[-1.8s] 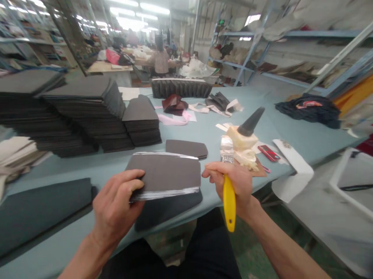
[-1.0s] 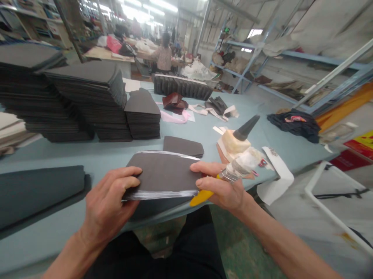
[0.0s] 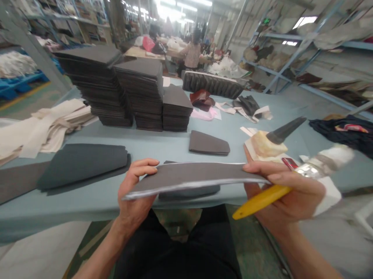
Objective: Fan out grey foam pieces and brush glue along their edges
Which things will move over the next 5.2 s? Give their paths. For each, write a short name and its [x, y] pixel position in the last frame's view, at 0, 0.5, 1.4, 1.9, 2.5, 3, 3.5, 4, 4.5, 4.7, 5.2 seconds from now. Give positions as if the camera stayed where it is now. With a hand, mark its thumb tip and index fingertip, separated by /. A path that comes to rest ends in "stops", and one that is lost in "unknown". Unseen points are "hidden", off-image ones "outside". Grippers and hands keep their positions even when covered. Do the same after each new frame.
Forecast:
grey foam piece: [195, 177] [190, 168] [193, 166] [193, 175] [192, 175] [191, 175] [192, 177] stops
yellow-handled glue brush: [294, 182] [248, 182] [239, 175] [234, 179] [233, 179] stops
left hand: [160, 176]/[153, 172] [170, 168]/[156, 164] [170, 166]/[165, 163] [170, 174]/[169, 174] [172, 175]/[169, 175] [170, 175]/[168, 176] [170, 176]/[169, 177] [171, 177]/[169, 178] [170, 178]/[169, 179] stops
right hand: [239, 181]/[260, 182] [226, 171]/[239, 173] [220, 169]/[231, 171] [219, 175]/[228, 175] [217, 175]/[227, 175] [218, 177]/[228, 175] [219, 178]/[228, 176] stops

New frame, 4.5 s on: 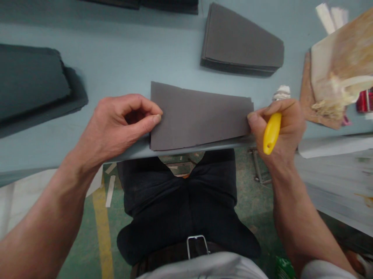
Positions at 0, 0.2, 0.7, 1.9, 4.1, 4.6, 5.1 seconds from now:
yellow-handled glue brush: [275, 122] [276, 123] [273, 122] [273, 121] [269, 119] [267, 121] [266, 121]
right hand: [246, 119]/[264, 115] [246, 119]/[264, 115] [245, 117]/[263, 116] [245, 116]/[258, 119] [247, 117]/[255, 116] [245, 122]/[255, 119] [244, 126]/[253, 121]

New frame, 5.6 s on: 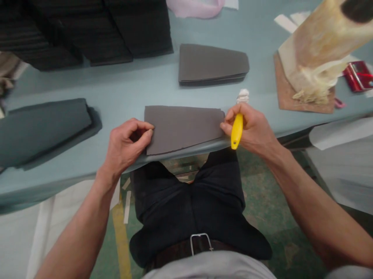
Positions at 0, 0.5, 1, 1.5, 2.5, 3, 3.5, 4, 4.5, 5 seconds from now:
yellow-handled glue brush: [239, 122] [240, 121] [240, 120] [240, 120] [238, 120] [239, 118] [231, 118] [230, 117] [226, 117] [226, 118]
left hand: [151, 133]/[154, 132] [152, 133]/[154, 132] [152, 133]/[154, 130] [152, 132]/[153, 130] [154, 137]/[154, 132] [155, 137]/[154, 132] [154, 138]/[154, 131] [154, 137]/[154, 131] [163, 129]/[159, 126] [199, 133]/[198, 130]
right hand: [223, 128]/[229, 122] [222, 127]/[229, 122] [223, 127]/[228, 120] [222, 128]/[229, 120] [225, 128]/[227, 122] [226, 127]/[226, 120] [225, 125]/[217, 126] [207, 132]/[215, 121] stops

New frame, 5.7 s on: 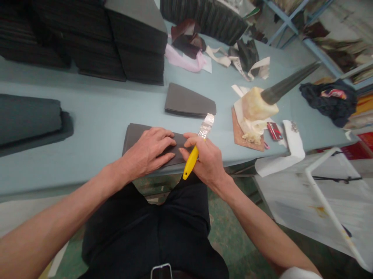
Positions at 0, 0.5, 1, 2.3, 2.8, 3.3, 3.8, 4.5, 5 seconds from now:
yellow-handled glue brush: [198, 147] [181, 149] [178, 152] [180, 148] [179, 147] [178, 143] [177, 143] [173, 147] [174, 148]
left hand: [174, 153]/[174, 148] [172, 153]/[175, 147] [165, 149]/[174, 137] [163, 149]/[160, 130] [164, 148]/[160, 129] [164, 146]/[159, 128] [162, 146]/[159, 128] [156, 147]/[153, 128] [159, 148]/[154, 129]
right hand: [183, 148]/[184, 148] [175, 150]/[170, 148] [172, 151]/[169, 148] [171, 154]/[171, 146] [170, 151]/[172, 143] [170, 148]/[170, 140] [169, 148]/[169, 140] [165, 150]/[166, 142] [167, 152]/[167, 144]

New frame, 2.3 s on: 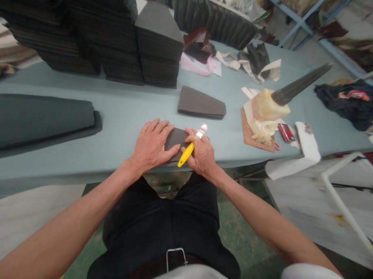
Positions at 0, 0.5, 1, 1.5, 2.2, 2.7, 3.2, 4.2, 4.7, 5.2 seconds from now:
left hand: [177, 146]/[175, 128] [177, 145]/[174, 127] [177, 143]/[173, 127] [176, 143]/[173, 127] [171, 144]/[168, 127] [173, 145]/[169, 127] [175, 142]/[172, 128] [185, 161]/[182, 137] [62, 133]/[50, 115] [32, 130]/[36, 129]

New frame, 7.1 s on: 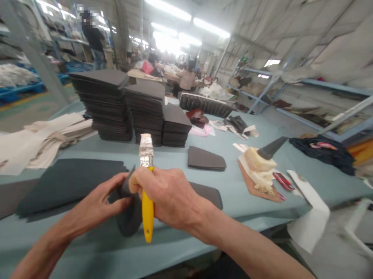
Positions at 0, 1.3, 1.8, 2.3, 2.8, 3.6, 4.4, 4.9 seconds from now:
yellow-handled glue brush: [147, 186] [234, 176] [242, 192] [240, 197] [239, 199] [233, 199] stops
dark blue-grey fabric piece: [128, 203] [182, 174] [197, 185] [198, 195] [198, 196] [196, 198] stops
left hand: [133, 197]/[137, 179] [162, 174]/[152, 177] [181, 180]/[172, 178] [181, 190]/[168, 195] [183, 191]/[167, 195] [178, 190]/[165, 194] [177, 190]/[164, 194] [177, 217]/[165, 190]
right hand: [146, 191]/[136, 193] [217, 170]/[226, 174] [225, 184]/[235, 187] [224, 192]/[232, 193] [224, 194]/[232, 196] [220, 198]/[228, 198] stops

